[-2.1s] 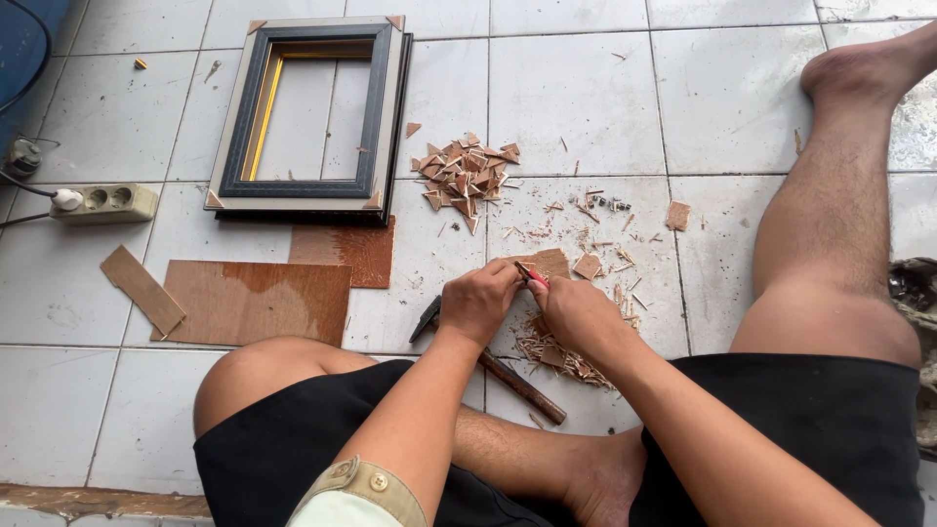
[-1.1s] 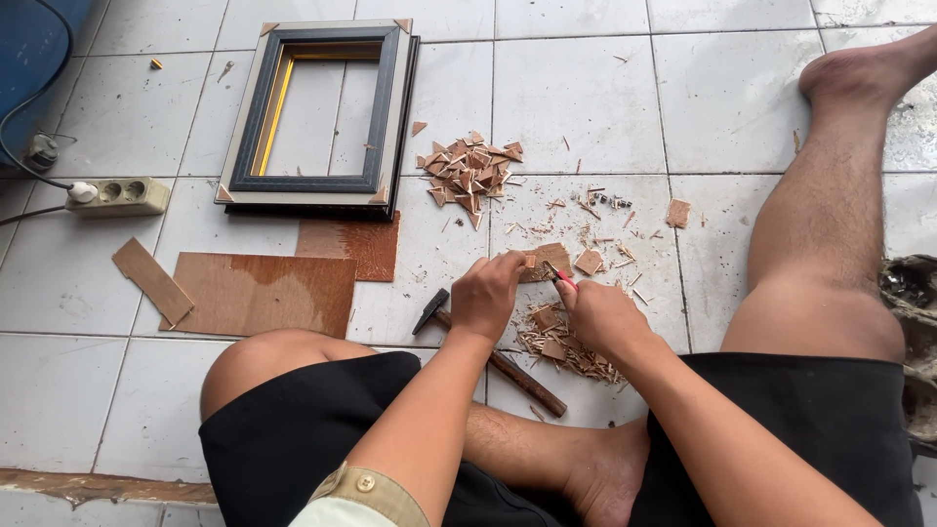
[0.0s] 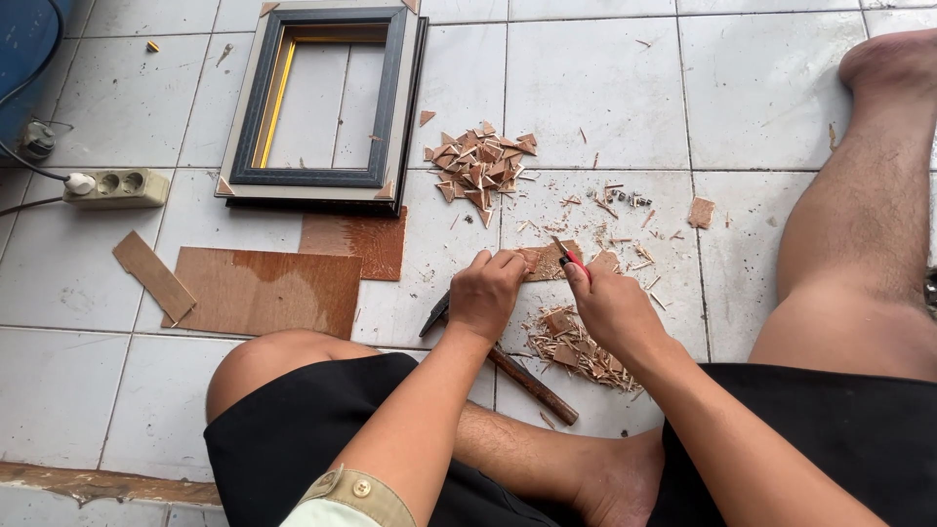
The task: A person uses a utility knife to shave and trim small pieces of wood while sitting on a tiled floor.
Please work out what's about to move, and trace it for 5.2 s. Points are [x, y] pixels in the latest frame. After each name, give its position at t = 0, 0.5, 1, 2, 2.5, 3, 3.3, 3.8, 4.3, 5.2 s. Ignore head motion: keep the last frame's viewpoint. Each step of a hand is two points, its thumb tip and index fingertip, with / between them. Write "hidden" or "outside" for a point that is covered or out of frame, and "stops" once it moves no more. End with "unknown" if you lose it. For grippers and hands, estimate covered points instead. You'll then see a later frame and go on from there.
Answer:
red utility knife: [570, 262] [539, 267] [545, 289] [564, 250] [574, 242] [583, 236] [557, 255] [555, 285] stops
small plywood triangle: hidden hidden hidden hidden hidden [540, 245] [534, 268] stops
left hand: [523, 265]/[518, 271] [520, 266]/[515, 275] [516, 267]/[511, 274] [517, 264]/[524, 259] [520, 253]/[519, 240] [540, 244]/[530, 233] [536, 255]/[544, 268] [515, 263]/[530, 279] stops
right hand: [567, 266]/[579, 298] [538, 273]/[553, 298] [543, 295]/[560, 325] [542, 269]/[547, 279] [554, 265]/[559, 277] [553, 255]/[557, 260] [545, 259]/[546, 259] [548, 285]/[561, 307] [549, 289]/[565, 314] [553, 289]/[570, 322]

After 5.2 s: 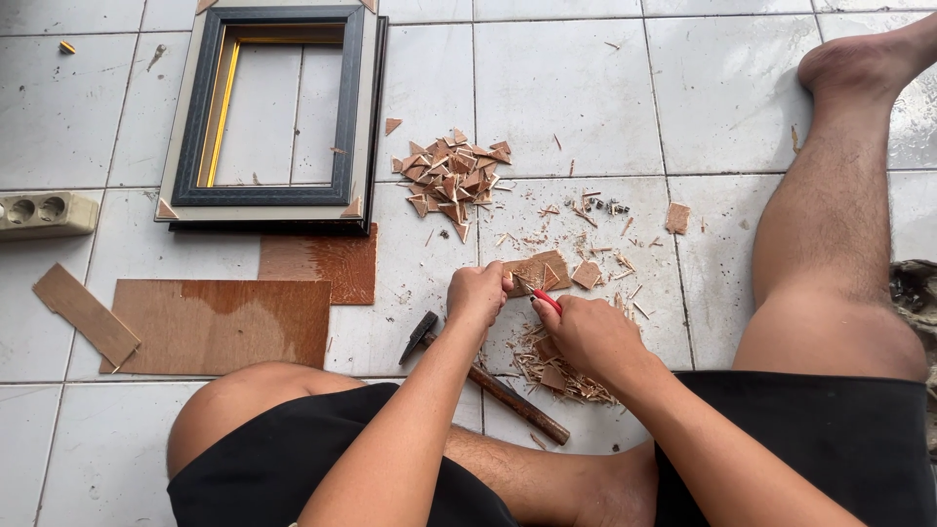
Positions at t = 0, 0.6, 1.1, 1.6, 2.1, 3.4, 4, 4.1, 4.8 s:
red utility knife: [543, 297] [564, 262] [548, 299] [551, 302] [541, 299] [759, 310] [709, 377] [709, 377] [700, 369]
small plywood triangle: [511, 281] [532, 281] [511, 278] [512, 280] [510, 283] hidden hidden hidden hidden
left hand: [497, 274]/[510, 288] [538, 273]/[536, 296] [502, 278]/[508, 291] [501, 280]/[506, 291] [503, 281]/[506, 291] [383, 359]/[360, 285] [416, 391]/[413, 317] [419, 388]/[412, 316] [414, 383]/[409, 363]
right hand: [541, 305]/[558, 336] [538, 283]/[550, 290] [539, 298]/[554, 324] [540, 305]/[557, 327] [532, 301]/[553, 329] [770, 326]/[779, 325] [726, 402]/[722, 384] [723, 403]/[719, 386] [716, 389]/[715, 384]

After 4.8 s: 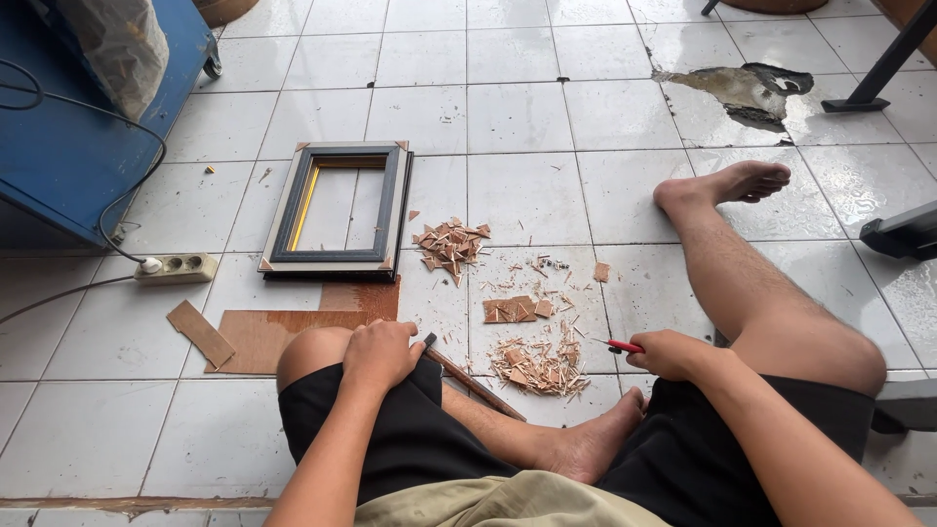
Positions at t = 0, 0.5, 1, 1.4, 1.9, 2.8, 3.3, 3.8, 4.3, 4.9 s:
red utility knife: [624, 347] [623, 348] [622, 351] [625, 349] [585, 311] [513, 283] [526, 281] [515, 293] [558, 265] [520, 281]
short plywood strip: [509, 310] [509, 310] [509, 310] [509, 310] [509, 310] [493, 308] [501, 304] [499, 305] [483, 277] [494, 280]
small plywood triangle: hidden hidden hidden hidden hidden hidden hidden hidden [540, 276] [500, 293]
left hand: [415, 344]/[411, 336] [416, 344]/[412, 338] [414, 346]/[411, 340] [415, 347]/[410, 340] [441, 337]/[440, 333] [470, 306]/[469, 301] [457, 276]/[458, 264] [486, 322]/[481, 311] [467, 295]/[466, 287] [492, 290]/[497, 306]
right hand: [634, 358]/[637, 360] [634, 361]/[637, 362] [635, 363]/[636, 362] [638, 363]/[638, 362] [593, 324]/[595, 326] [514, 290]/[517, 291] [517, 291]/[527, 286] [509, 311]/[519, 302] [536, 285]/[544, 283] [503, 289]/[505, 295]

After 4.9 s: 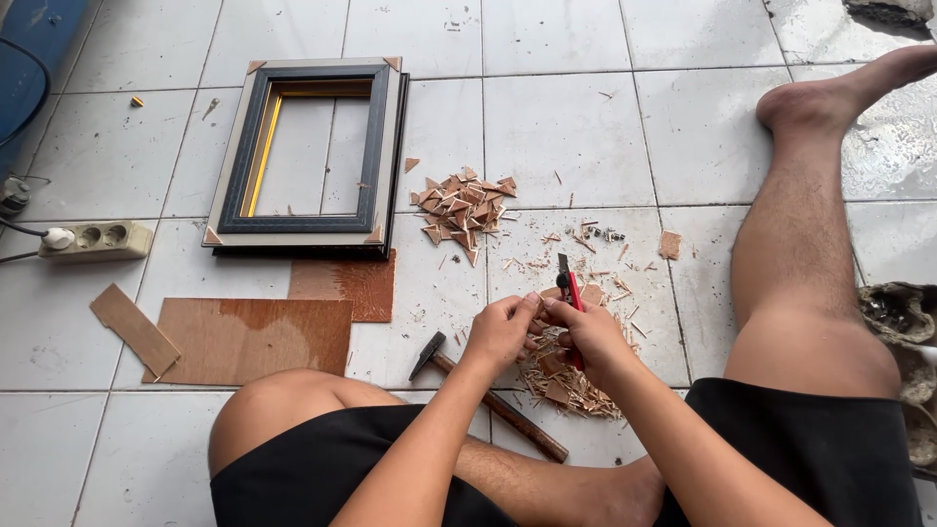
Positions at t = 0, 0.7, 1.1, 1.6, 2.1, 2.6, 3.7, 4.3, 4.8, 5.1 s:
red utility knife: [570, 288] [555, 340] [557, 338] [557, 337] [551, 333] [553, 338] [568, 300] [575, 302] [568, 297] [556, 323]
small plywood triangle: [540, 302] [522, 316] [523, 314] [524, 316] [522, 315] [521, 317] [536, 311] [517, 298] [539, 312] [530, 321]
left hand: [531, 299]/[536, 316] [512, 315]/[518, 325] [512, 314]/[519, 324] [513, 315]/[520, 322] [513, 314]/[518, 322] [512, 316]/[516, 323] [533, 316]/[526, 327] [534, 307]/[519, 302] [537, 310]/[536, 315] [520, 315]/[529, 328]
right hand: [546, 301]/[547, 303] [547, 342]/[564, 365] [550, 338]/[566, 362] [549, 338]/[565, 362] [544, 335]/[562, 366] [545, 341]/[565, 373] [538, 315]/[543, 315] [555, 340]/[559, 330] [549, 316]/[554, 322] [541, 326]/[552, 346]

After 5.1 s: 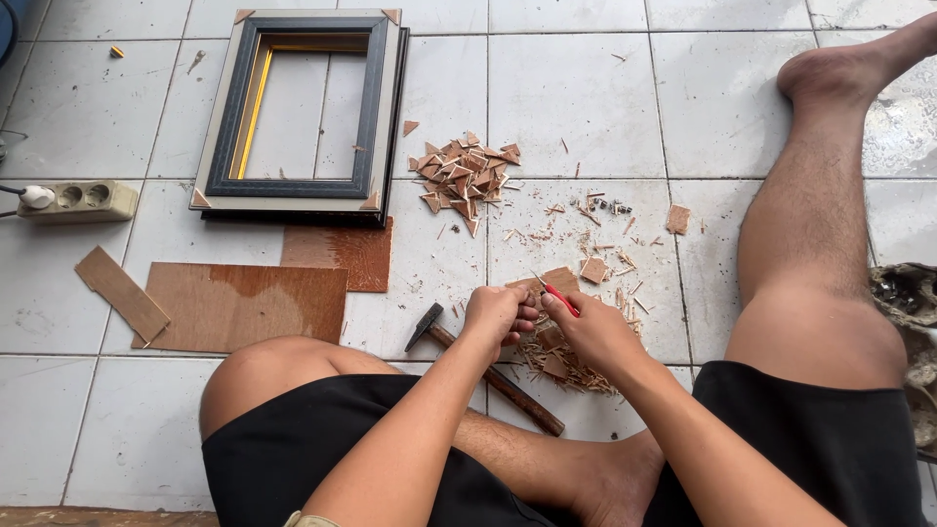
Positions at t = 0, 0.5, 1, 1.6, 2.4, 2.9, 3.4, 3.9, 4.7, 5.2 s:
red utility knife: [559, 299] [562, 324] [557, 321] [553, 318] [557, 321] [551, 315] [582, 268] [617, 265] [569, 282] [543, 285]
small plywood triangle: [533, 297] [530, 304] [528, 303] [529, 300] [528, 300] [528, 300] [518, 262] hidden hidden hidden
left hand: [523, 290]/[531, 304] [519, 294]/[527, 305] [519, 295]/[525, 303] [517, 291]/[525, 303] [517, 293]/[525, 302] [514, 293]/[526, 303] [515, 271]/[518, 278] [526, 294]/[526, 285] [515, 290]/[516, 284] [520, 289]/[518, 289]
right hand: [545, 301]/[555, 322] [551, 322]/[565, 353] [549, 321]/[565, 352] [545, 317]/[558, 350] [549, 318]/[562, 360] [547, 318]/[563, 355] [578, 280]/[580, 318] [603, 292]/[614, 272] [557, 302]/[566, 283] [541, 293]/[549, 320]

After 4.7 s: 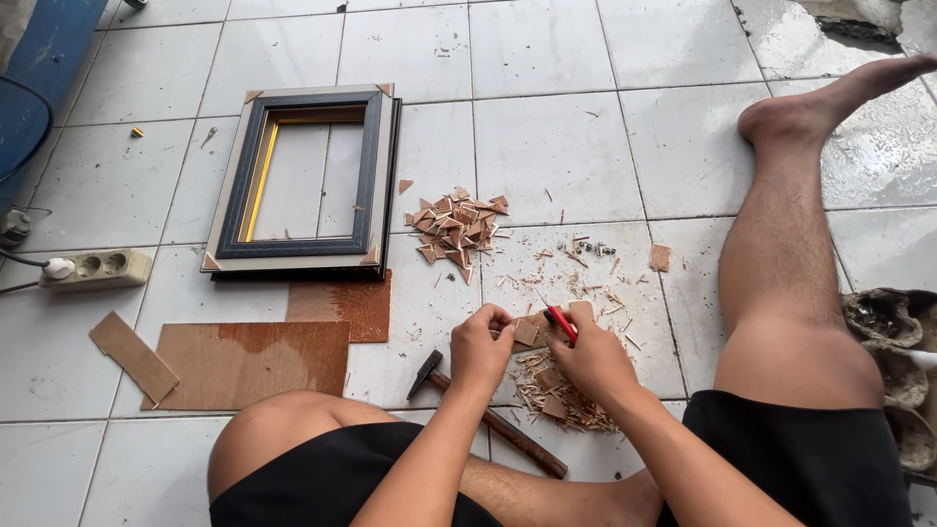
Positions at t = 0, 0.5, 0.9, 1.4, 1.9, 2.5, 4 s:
red utility knife: [561, 322] [535, 326] [528, 331] [530, 331] [527, 336] [547, 358] [527, 324]
right hand: [551, 343]/[559, 323] [533, 334]/[545, 361] [530, 339]/[543, 362] [533, 338]/[546, 361] [528, 343]/[546, 371] [542, 364]/[558, 404] [526, 331]/[540, 358]

